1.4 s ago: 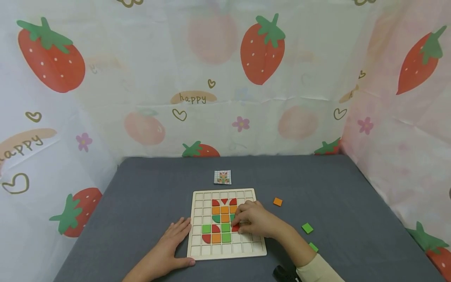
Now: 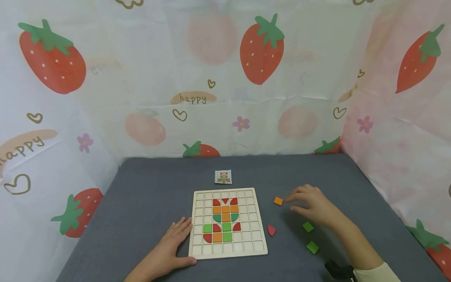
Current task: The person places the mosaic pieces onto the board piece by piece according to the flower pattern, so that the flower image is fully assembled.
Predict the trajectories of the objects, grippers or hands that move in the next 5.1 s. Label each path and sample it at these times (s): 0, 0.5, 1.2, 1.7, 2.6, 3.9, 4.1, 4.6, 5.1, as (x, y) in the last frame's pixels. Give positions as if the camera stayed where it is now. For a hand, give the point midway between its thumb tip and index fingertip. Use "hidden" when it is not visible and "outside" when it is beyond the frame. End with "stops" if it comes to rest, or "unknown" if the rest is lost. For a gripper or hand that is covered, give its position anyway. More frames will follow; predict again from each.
green square tile: (308, 227) (308, 227) (308, 227) (307, 229) (304, 218) (255, 214) (252, 216) (248, 222) (246, 226)
right hand: (280, 202) (295, 213) (298, 222) (297, 224) (294, 216) (248, 210) (246, 213) (241, 218) (239, 222)

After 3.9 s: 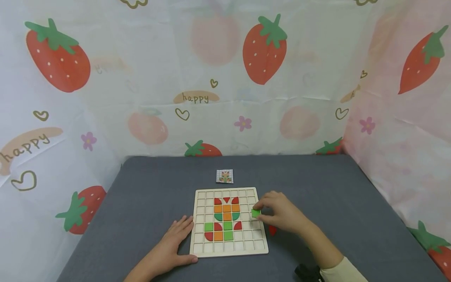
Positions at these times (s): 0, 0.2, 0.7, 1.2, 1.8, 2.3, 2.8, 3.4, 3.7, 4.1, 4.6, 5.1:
green square tile: (256, 213) (253, 216) (249, 222) (247, 225) stops
right hand: (250, 210) (247, 212) (243, 217) (241, 221) (240, 221) (240, 221) (244, 215) (260, 197) (263, 195) (267, 195) stops

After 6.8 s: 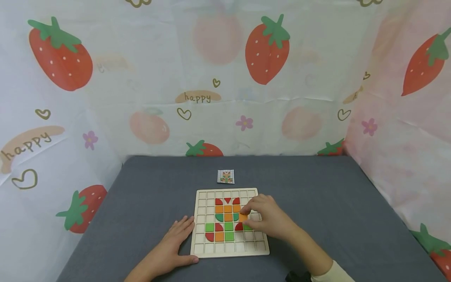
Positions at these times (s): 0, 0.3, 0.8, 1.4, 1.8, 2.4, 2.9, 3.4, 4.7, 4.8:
orange square tile: (243, 217) (240, 223) (240, 230) (239, 235) stops
right hand: (238, 214) (234, 218) (233, 224) (233, 230) (233, 232) (244, 217) (264, 216) (264, 227) (267, 222) (267, 222)

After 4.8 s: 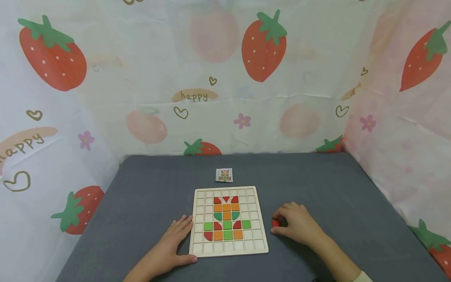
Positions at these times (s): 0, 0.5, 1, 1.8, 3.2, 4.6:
red quarter-circle tile: (275, 223) (275, 223) (268, 219) (251, 225) (247, 233) (247, 234)
right hand: (266, 220) (265, 221) (260, 217) (244, 222) (238, 230) (240, 228)

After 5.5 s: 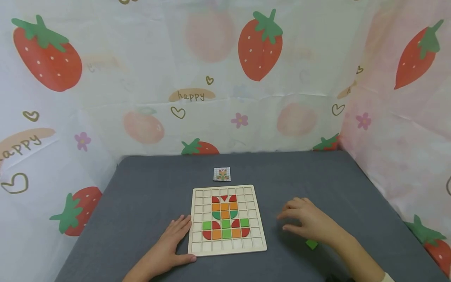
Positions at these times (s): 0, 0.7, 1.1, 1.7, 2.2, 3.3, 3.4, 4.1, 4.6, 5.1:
green square tile: (311, 244) (311, 244) (311, 244) (310, 243) (296, 233) (239, 238) (239, 239) (240, 242) (234, 241) (229, 246)
right hand: (273, 220) (297, 234) (298, 240) (296, 238) (285, 228) (233, 231) (233, 232) (233, 236) (228, 235) (223, 241)

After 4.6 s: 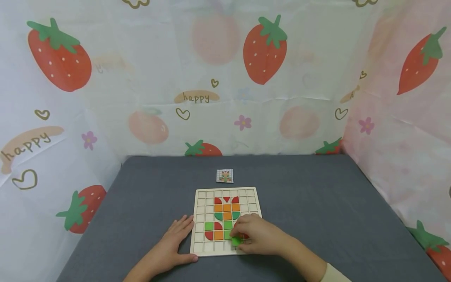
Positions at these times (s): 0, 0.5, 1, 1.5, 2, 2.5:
right hand: (230, 236) (225, 241) stops

